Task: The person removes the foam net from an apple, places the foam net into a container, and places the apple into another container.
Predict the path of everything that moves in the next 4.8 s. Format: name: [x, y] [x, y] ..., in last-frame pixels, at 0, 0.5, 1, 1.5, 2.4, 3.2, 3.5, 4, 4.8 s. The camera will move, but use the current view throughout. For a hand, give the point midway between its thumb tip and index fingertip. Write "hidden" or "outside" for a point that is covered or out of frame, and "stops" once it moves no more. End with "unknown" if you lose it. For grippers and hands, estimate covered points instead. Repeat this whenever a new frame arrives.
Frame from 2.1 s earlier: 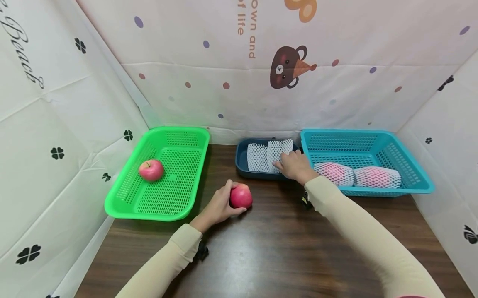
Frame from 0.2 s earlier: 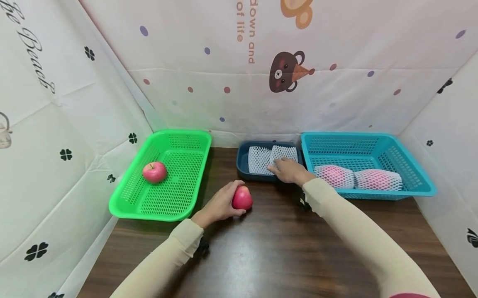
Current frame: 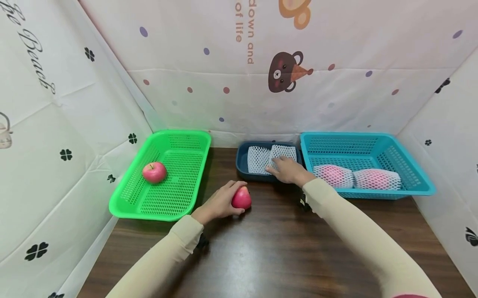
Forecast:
red apple: [240, 199] [240, 197] [240, 197] [240, 196] [235, 183] [222, 170] [215, 163] [205, 157] [190, 153]
left hand: [247, 198] [245, 199] [244, 200] [242, 198] [238, 184] [225, 171] [218, 164] [208, 158] [193, 152]
right hand: [271, 164] [266, 170] [257, 183] [252, 189] [245, 187] [235, 186] [229, 184] [219, 182] [201, 181]

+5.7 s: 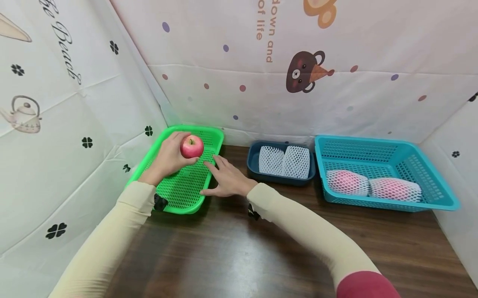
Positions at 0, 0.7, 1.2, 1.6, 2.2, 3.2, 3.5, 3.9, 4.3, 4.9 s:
red apple: [192, 147] [191, 147] [192, 152] [193, 155] [194, 159] [195, 161] [195, 161] [195, 161] [194, 161] [192, 164]
left hand: [194, 146] [190, 146] [191, 151] [191, 155] [191, 161] [191, 162] [191, 163] [192, 161] [192, 158] [198, 148]

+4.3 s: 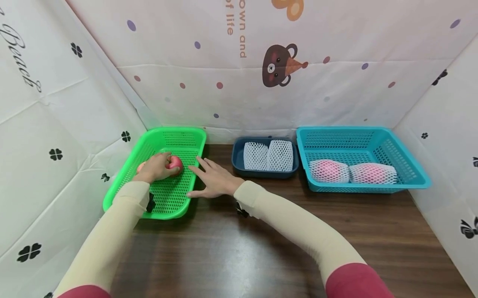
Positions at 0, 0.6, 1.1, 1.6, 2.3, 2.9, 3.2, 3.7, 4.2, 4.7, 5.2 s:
left hand: [174, 161] [179, 150] [186, 148] [194, 147] [209, 145] [228, 147] [241, 149] [261, 154] [286, 163] [296, 165] [306, 166]
right hand: [187, 182] [198, 178] [217, 169] [234, 161] [260, 151] [282, 144] [292, 141] [309, 138] [321, 142] [323, 147] [324, 152]

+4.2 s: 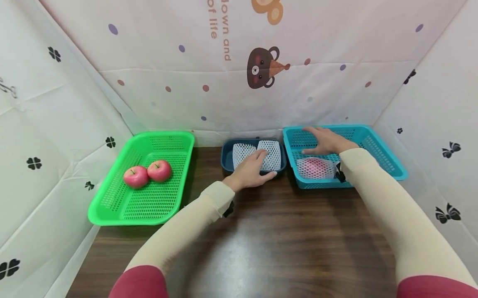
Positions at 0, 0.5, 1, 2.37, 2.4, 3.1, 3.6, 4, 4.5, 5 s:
left hand: [274, 162] [284, 164] [293, 164] unknown
right hand: [306, 140] [309, 145] [309, 150] [309, 165] stops

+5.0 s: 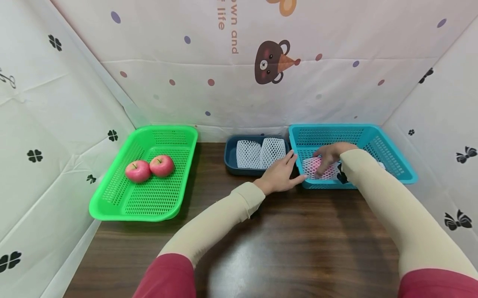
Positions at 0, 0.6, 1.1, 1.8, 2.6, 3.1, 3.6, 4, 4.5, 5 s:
apple wrapped in foam net: [320, 168] [320, 164] [320, 161] [320, 156] [322, 154] [323, 154] [322, 154] [321, 155] [315, 154] [300, 156]
right hand: [317, 166] [318, 162] [316, 157] [319, 156] [323, 154] [324, 154] [323, 154] [322, 155] [316, 153] [301, 156]

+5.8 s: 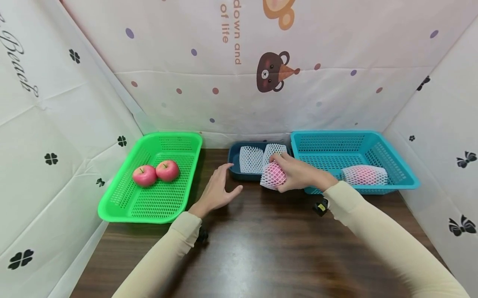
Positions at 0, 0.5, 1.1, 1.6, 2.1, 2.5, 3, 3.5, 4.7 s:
apple wrapped in foam net: [275, 175] [266, 184] [259, 192] [256, 196] [255, 195] [255, 195] [254, 196] [254, 195] [257, 193]
left hand: [239, 175] [236, 177] [235, 179] [234, 180] [234, 180] [232, 180] [230, 181] [231, 187] [243, 199]
right hand: [274, 176] [264, 184] [258, 194] [254, 196] [253, 197] [254, 197] [251, 197] [252, 194] [259, 190]

